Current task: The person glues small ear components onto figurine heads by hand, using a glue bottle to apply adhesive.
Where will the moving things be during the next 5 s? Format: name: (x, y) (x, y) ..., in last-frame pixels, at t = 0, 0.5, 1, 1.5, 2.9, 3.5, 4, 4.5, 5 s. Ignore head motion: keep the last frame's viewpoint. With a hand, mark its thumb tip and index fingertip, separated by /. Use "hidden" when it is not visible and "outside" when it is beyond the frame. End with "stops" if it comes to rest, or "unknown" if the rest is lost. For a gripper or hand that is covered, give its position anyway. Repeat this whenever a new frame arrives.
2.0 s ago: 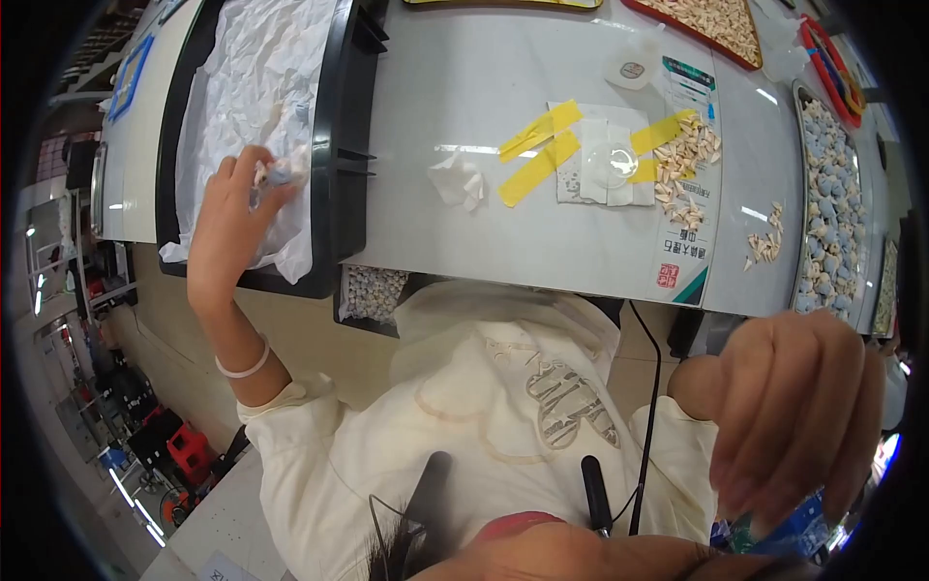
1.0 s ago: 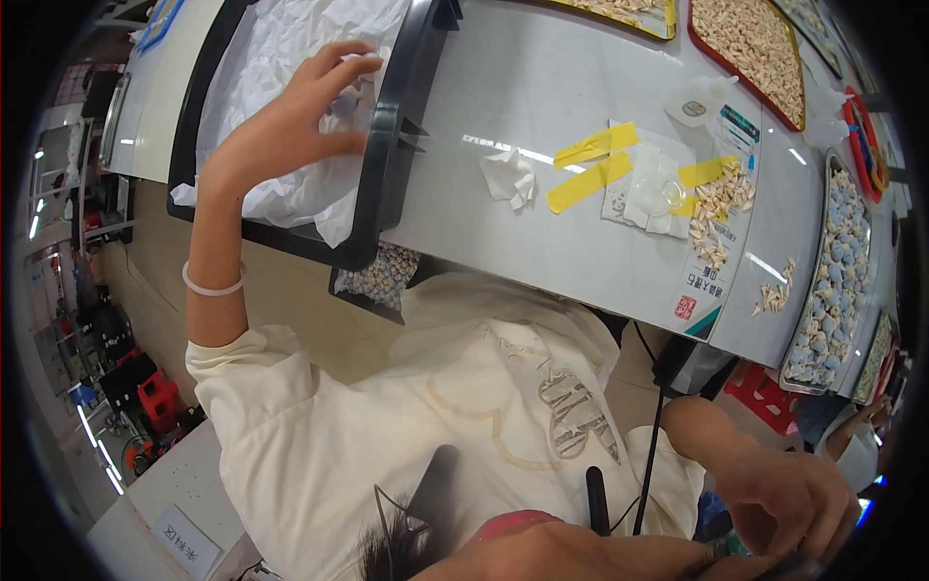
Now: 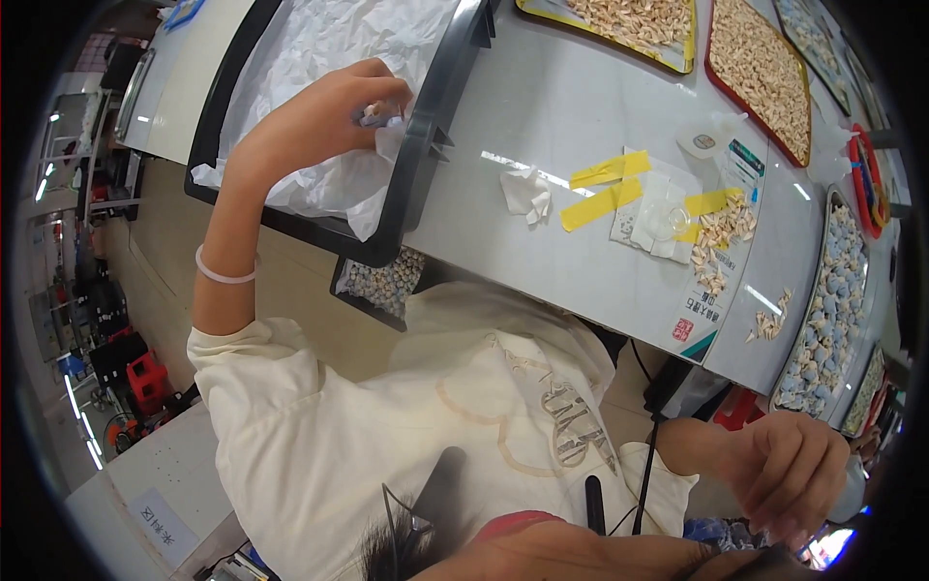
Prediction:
white paper liner sheet: (327, 80) (333, 120) (352, 122) (352, 122) (319, 139) (127, 191) (193, 293) (175, 322) (189, 278)
handful of blue-haired figurine heads: (377, 113) (296, 82) (588, 72) (567, 101) (555, 92) stops
left hand: (365, 131)/(399, 107) (297, 101)/(310, 73) (567, 85)/(597, 65) (542, 115)/(563, 102) (396, 64)/(404, 40) (116, 252)/(98, 255) (219, 360)/(212, 346) (171, 362)/(161, 353) (176, 243)/(152, 225)
right hand: (789, 546)/(785, 540) (807, 458)/(804, 461) (810, 421)/(808, 431) (799, 409)/(800, 411) (799, 382)/(801, 377) (755, 340)/(750, 333) (537, 337)/(506, 336) (390, 282)/(348, 276) (340, 221)/(337, 202)

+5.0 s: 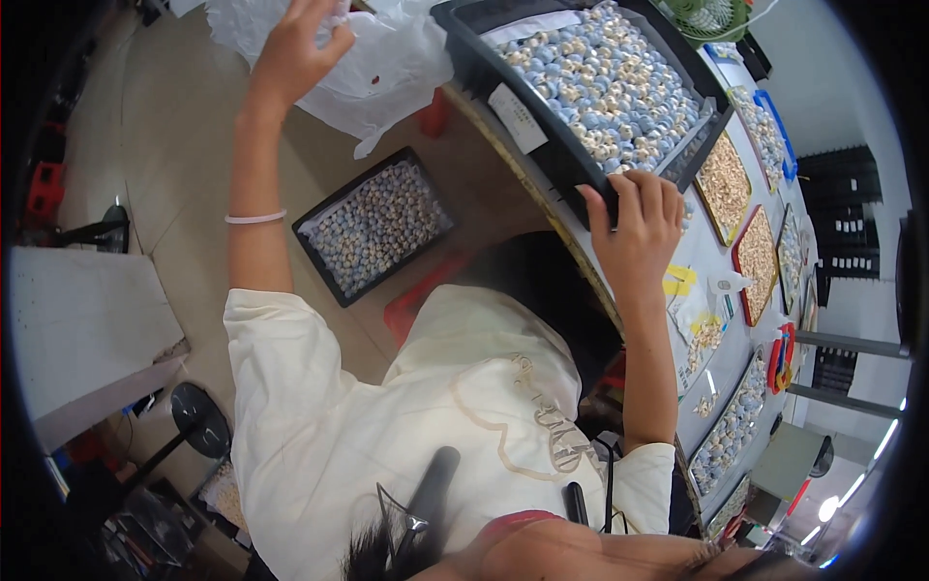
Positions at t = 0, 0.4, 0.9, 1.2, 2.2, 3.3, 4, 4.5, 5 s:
white paper liner sheet: (366, 73) (414, 23) (722, 159) (724, 333) (608, 463) (767, 439) (530, 192) (353, 130) outside
black bin of figurine heads: (588, 99) (608, 87) (633, 102) (633, 102) (633, 102) (633, 102) (633, 102) (603, 96) (607, 81)
left hand: (344, 30)/outside outside (678, 209)/(684, 117) (684, 435)/(740, 334) (582, 452)/(596, 471) (821, 338)/(794, 345) unknown
right hand: (590, 189)/(615, 181) (598, 205)/(628, 177) (630, 330)/(704, 202) (677, 349)/(682, 332) (586, 486)/(626, 469) (668, 434)/(725, 402) (671, 317)/(688, 295) (594, 185)/(617, 149) (637, 148)/(654, 130)

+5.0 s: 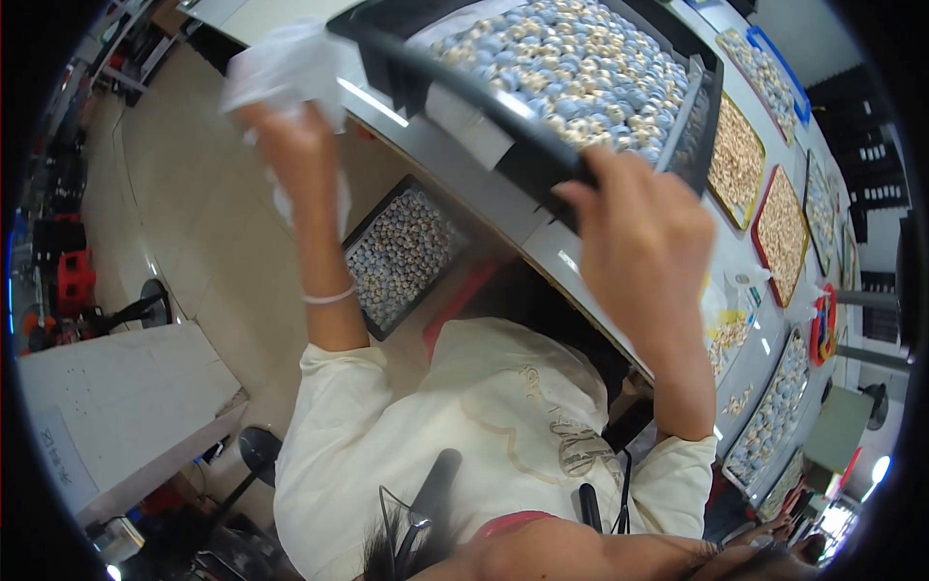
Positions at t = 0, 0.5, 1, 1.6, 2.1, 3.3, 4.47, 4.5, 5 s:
white paper liner sheet: (290, 87) (355, 138) (331, 141) stops
black bin of figurine heads: (552, 87) (563, 56) (538, 74) (568, 99) stops
blue-haired figurine head: hidden hidden hidden hidden (693, 211) (687, 326) (696, 337) stops
small cream ear piece: hidden hidden hidden hidden hidden (738, 403) (745, 394) (745, 389) (728, 328)
left hand: (310, 102)/(265, 85) (469, 105)/(454, 68) (481, 239)/(481, 203) (559, 378)/(577, 374) (677, 232)/(700, 223) (691, 341)/(686, 325) (695, 341)/(691, 328) (696, 341)/(691, 329) (695, 355)/(697, 336)
right hand: (575, 192)/(590, 165) (598, 69)/(621, 61) (523, 148)/(534, 129) (629, 347)/(624, 327) (676, 418)/(682, 407) (739, 410)/(744, 407) (746, 395)/(753, 389) (744, 392)/(751, 385) (734, 333)/(739, 327)

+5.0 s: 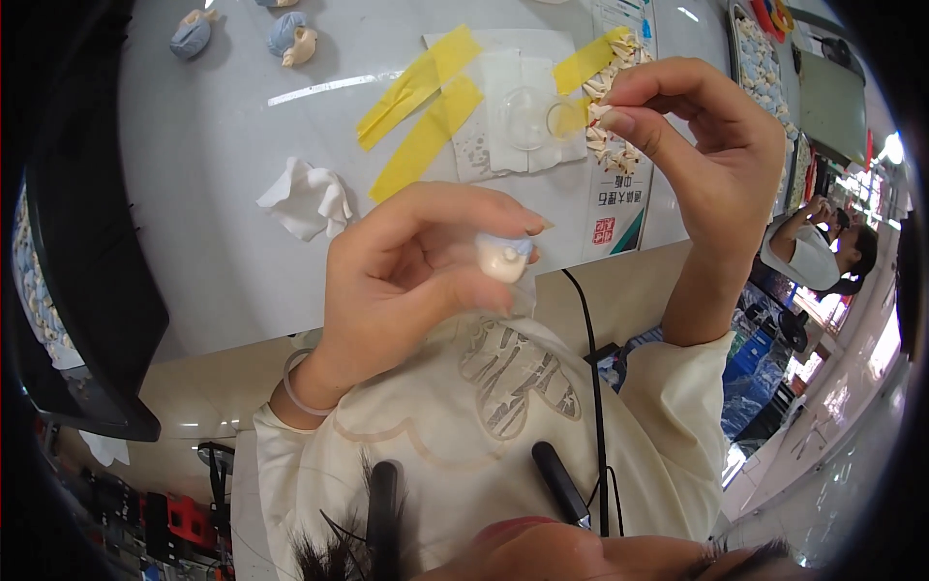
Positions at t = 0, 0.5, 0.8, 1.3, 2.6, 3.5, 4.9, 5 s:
blue-haired figurine head: (504, 256) (505, 256) (501, 253) (500, 247) (509, 286) (477, 224) (484, 255) (492, 257)
small cream ear piece: (598, 112) (554, 104) (554, 103) (590, 233) (532, 282) (507, 226) (514, 272) (521, 274)
small cream ear piece: hidden hidden hidden hidden hidden (661, 91) (564, 114) (575, 131)
left hand: (513, 301)/(512, 215) (516, 317)/(517, 216) (510, 314)/(512, 214) (499, 311)/(499, 197) (499, 313)/(514, 253) (456, 255)/(474, 169) (494, 324)/(493, 213) (495, 320)/(489, 205)
right hand: (620, 118)/(626, 100) (592, 109)/(591, 89) (589, 106)/(592, 88) (589, 234)/(626, 211) (575, 266)/(589, 252) (675, 102)/(672, 90) (590, 110)/(597, 93) (605, 116)/(609, 98)

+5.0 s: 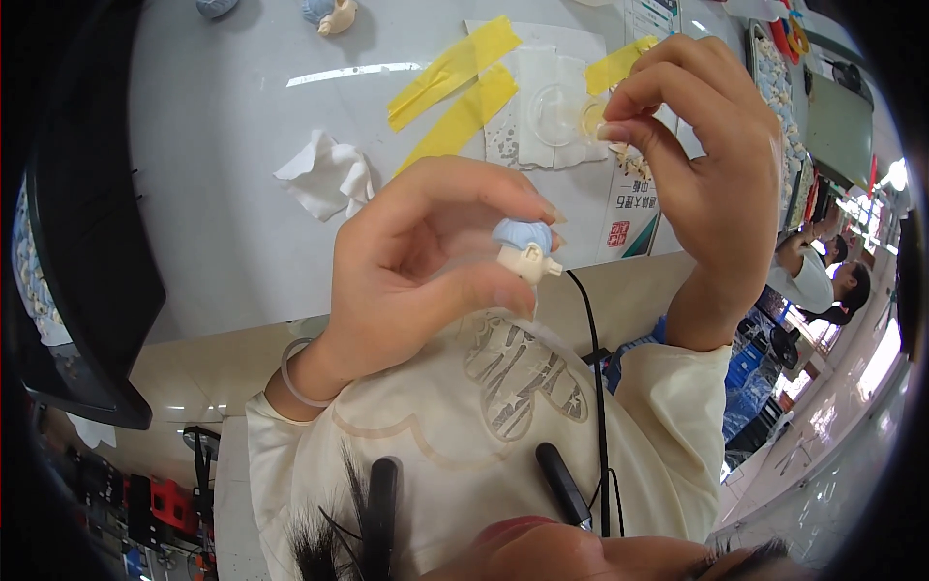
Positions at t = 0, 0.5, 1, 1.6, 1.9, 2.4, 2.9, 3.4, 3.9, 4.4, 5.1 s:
blue-haired figurine head: (524, 248) (512, 250) (515, 271) (531, 275) (526, 281) (526, 282) (517, 269) (507, 260) (695, 229) (781, 168) (784, 185)
small cream ear piece: (602, 131) (576, 265) (550, 267) (564, 278) (555, 284) (553, 285) (544, 270) hidden hidden hidden hidden
left hand: (528, 312)/(519, 196) (516, 305)/(527, 209) (523, 323)/(521, 232) (537, 343)/(533, 238) (525, 331)/(536, 241) (528, 335)/(542, 238) (524, 313)/(524, 235) (492, 286)/(519, 201) (501, 271)/(533, 178) (503, 266)/(527, 243) (502, 249)/(524, 230)
right hand: (632, 119)/(640, 101) (572, 282)/(611, 239) (549, 267)/(576, 256) (565, 274)/(594, 260) (569, 279)/(575, 274) (569, 288)/(574, 280) (540, 276)/(567, 252) (511, 322)/(535, 254) (655, 250)/(701, 208) (782, 167)/(787, 156) (784, 178)/(787, 173)

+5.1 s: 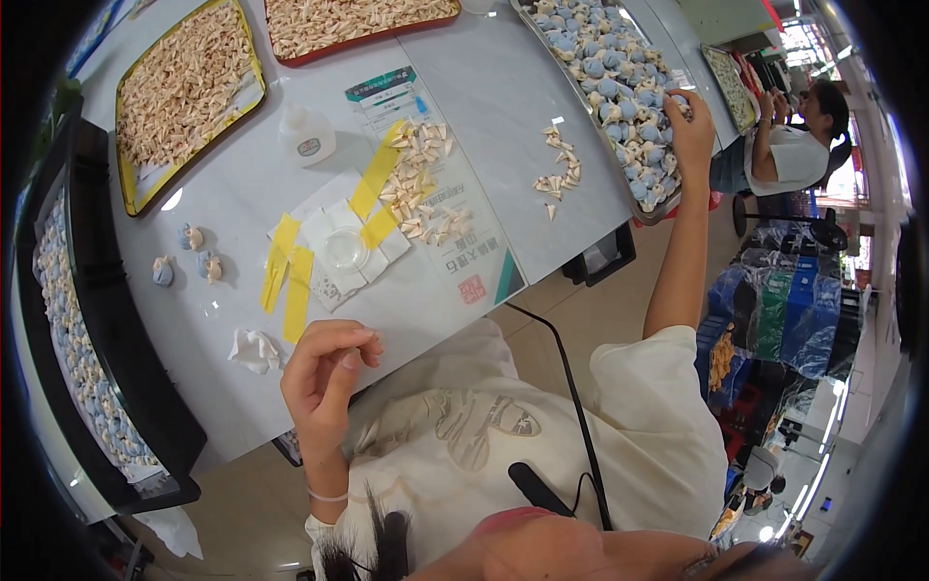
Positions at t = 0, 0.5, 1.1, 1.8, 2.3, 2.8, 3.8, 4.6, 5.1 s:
blue-haired figurine head: (163, 270) (163, 270) (178, 323) (320, 351) (314, 343) (313, 345) (327, 365) (346, 371) (323, 365)
small cream ear piece: hidden hidden hidden (559, 144) (534, 144) (441, 214) (372, 226) (370, 249) (374, 245)
left hand: (354, 354)/(362, 336) (297, 371)/(310, 351) (190, 326)/(177, 314) (305, 374)/(312, 327) (309, 368)/(312, 316) (307, 372)/(313, 313) (350, 396)/(337, 345) (367, 415)/(363, 346) (341, 406)/(340, 337)
right hand: (670, 98)/(673, 91) (664, 96)/(664, 85) (591, 125)/(580, 100) (562, 137)/(565, 125) (546, 149)/(543, 139) (447, 214)/(424, 201) (390, 209)/(363, 208) (381, 212)/(355, 211) (384, 204)/(359, 204)

